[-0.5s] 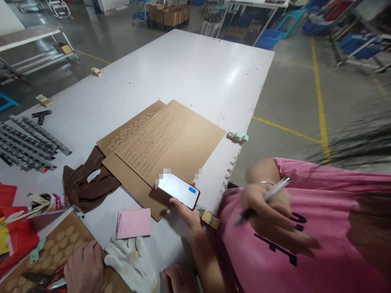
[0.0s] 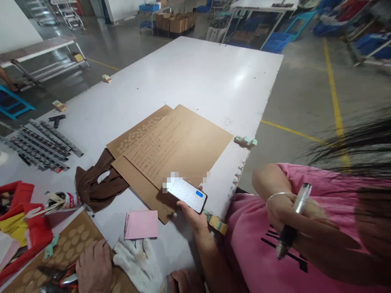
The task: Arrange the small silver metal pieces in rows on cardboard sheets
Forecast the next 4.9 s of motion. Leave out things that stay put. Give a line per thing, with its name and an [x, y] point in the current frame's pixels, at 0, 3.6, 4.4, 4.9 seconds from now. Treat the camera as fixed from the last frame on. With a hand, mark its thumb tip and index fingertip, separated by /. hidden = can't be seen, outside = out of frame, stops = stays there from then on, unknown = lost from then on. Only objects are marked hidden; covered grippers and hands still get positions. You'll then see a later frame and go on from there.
left hand: [104, 245]/[103, 242] [103, 253]/[110, 243] unknown
right hand: [193, 195]/[190, 190] [189, 197]/[183, 194] [192, 195]/[189, 191] [191, 202]/[189, 201]

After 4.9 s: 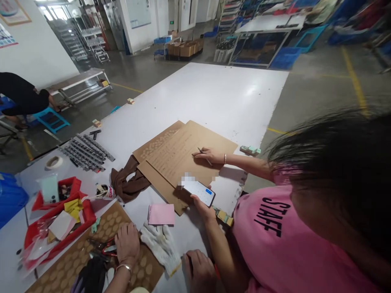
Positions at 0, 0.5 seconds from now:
right hand: [203, 197]/[202, 195] [195, 265]/[189, 266]

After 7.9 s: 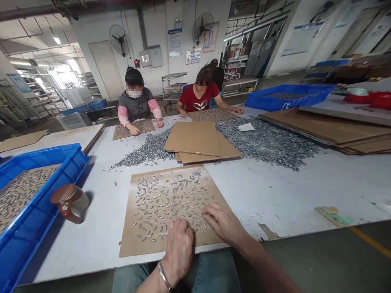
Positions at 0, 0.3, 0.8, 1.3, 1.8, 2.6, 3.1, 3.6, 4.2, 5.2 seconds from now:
left hand: [188, 232]/[193, 239] [171, 218]/[175, 222] [116, 204]/[116, 207] stops
right hand: [205, 212]/[202, 215] [207, 188]/[205, 191] [209, 191]/[209, 195] [207, 189]/[209, 194] [213, 185]/[215, 190] [201, 181]/[200, 184] [208, 181]/[206, 184] [212, 184]/[209, 187] [212, 188]/[209, 190] [209, 176]/[209, 179]

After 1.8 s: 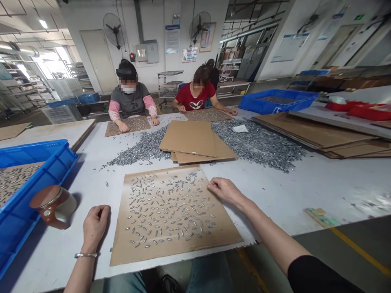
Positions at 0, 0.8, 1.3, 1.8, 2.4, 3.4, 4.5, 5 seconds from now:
right hand: [209, 187]/[211, 192] [197, 182]/[196, 186] [203, 182]/[202, 185] [208, 186]/[205, 188] [208, 190]/[205, 192] [205, 177]/[205, 180] [194, 170]/[191, 173] [191, 172]/[186, 172]

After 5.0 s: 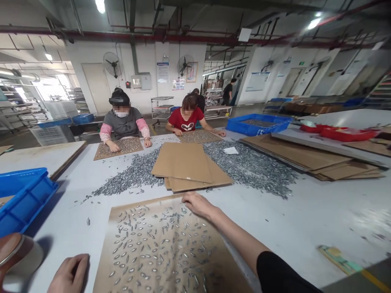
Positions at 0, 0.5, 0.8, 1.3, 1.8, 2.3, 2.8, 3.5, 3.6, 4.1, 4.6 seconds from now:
right hand: [188, 203]/[182, 202] [198, 204]/[197, 207] [196, 201]/[196, 206] [193, 198]/[195, 202] [192, 198]/[193, 204] [186, 200]/[185, 203] [184, 203]/[185, 207] [188, 207]/[190, 212] [187, 206]/[189, 212] [187, 206]/[187, 211] [182, 204]/[184, 210]

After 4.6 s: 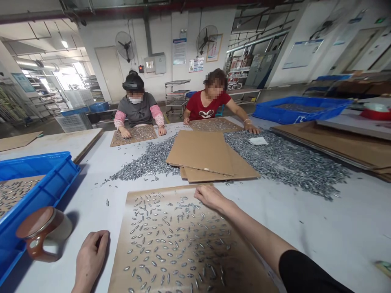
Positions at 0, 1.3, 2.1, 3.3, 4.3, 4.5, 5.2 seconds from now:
right hand: [198, 194]/[199, 199] [211, 208]/[209, 212] [206, 218]/[209, 227] [226, 206]/[223, 207] [218, 202]/[217, 206] [218, 202]/[217, 206] [212, 199]/[212, 204]

